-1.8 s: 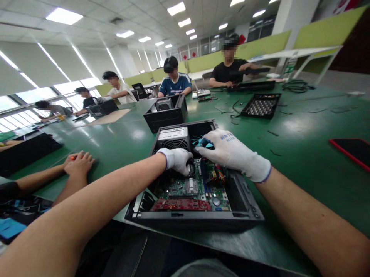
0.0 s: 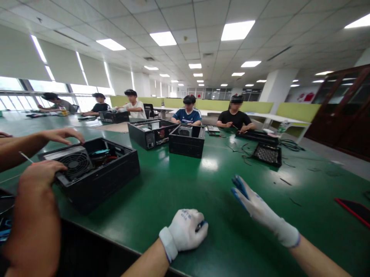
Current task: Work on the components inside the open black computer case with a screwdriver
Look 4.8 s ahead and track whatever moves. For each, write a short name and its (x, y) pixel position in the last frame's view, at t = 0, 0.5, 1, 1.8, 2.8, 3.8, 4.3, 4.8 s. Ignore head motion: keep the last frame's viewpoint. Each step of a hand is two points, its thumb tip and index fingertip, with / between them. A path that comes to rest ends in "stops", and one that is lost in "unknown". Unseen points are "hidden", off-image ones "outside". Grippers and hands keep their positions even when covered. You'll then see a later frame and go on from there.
black computer case with dark motherboard: (187, 141) (187, 141) (187, 141) (187, 141) (191, 143) (220, 177) (224, 191) (228, 194)
left hand: (206, 224)/(199, 228) (204, 215)/(198, 221) (204, 221)/(201, 225) (221, 204)/(215, 207) (213, 204)/(207, 205) (216, 188)/(210, 193) (228, 217)/(220, 222) (229, 216)/(222, 219)
right hand: (234, 190)/(236, 176) (244, 195)/(244, 184) (239, 216)/(239, 194) (224, 173)/(222, 158) (194, 145)/(198, 142) (247, 208)/(247, 202) (269, 242)/(264, 229) (239, 200)/(233, 189)

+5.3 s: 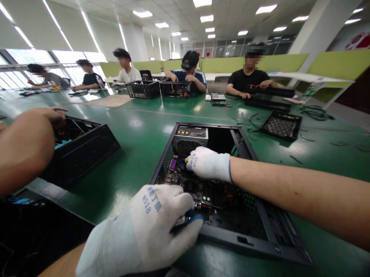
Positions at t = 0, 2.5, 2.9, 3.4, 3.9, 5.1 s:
black CPU cooler fan: (185, 163) (216, 158) hidden hidden hidden hidden
left hand: (196, 218)/(184, 220) (193, 169)/(194, 164) (190, 174)/(196, 167) stops
right hand: (194, 170)/(195, 170) (213, 182)/(211, 180) (220, 170)/(221, 167) (224, 168)/(227, 170) stops

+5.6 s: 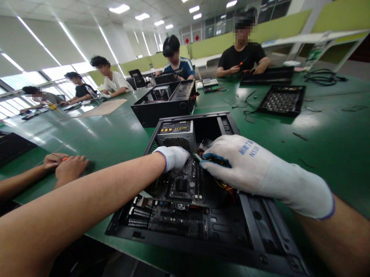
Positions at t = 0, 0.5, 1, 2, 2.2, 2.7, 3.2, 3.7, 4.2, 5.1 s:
green RAM stick: (199, 158) (199, 159) (199, 159) (199, 159) (199, 159) (199, 161) (200, 165) stops
left hand: (183, 170)/(186, 163) (182, 170)/(186, 163) (181, 167)/(184, 161) (182, 174)/(186, 165) (183, 176)/(186, 165) (182, 176)/(187, 164) (175, 169)/(184, 167) (180, 171)/(186, 162) stops

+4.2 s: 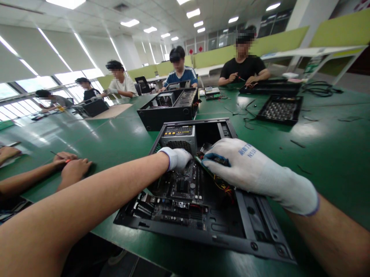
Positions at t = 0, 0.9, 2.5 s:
black computer case with dark motherboard: (197, 185) (197, 185) (102, 177)
left hand: (184, 171)/(188, 165) (183, 172)/(188, 165) (176, 210)/(178, 204)
right hand: (204, 162)/(210, 164) (204, 162)/(209, 163) (130, 154)/(139, 140)

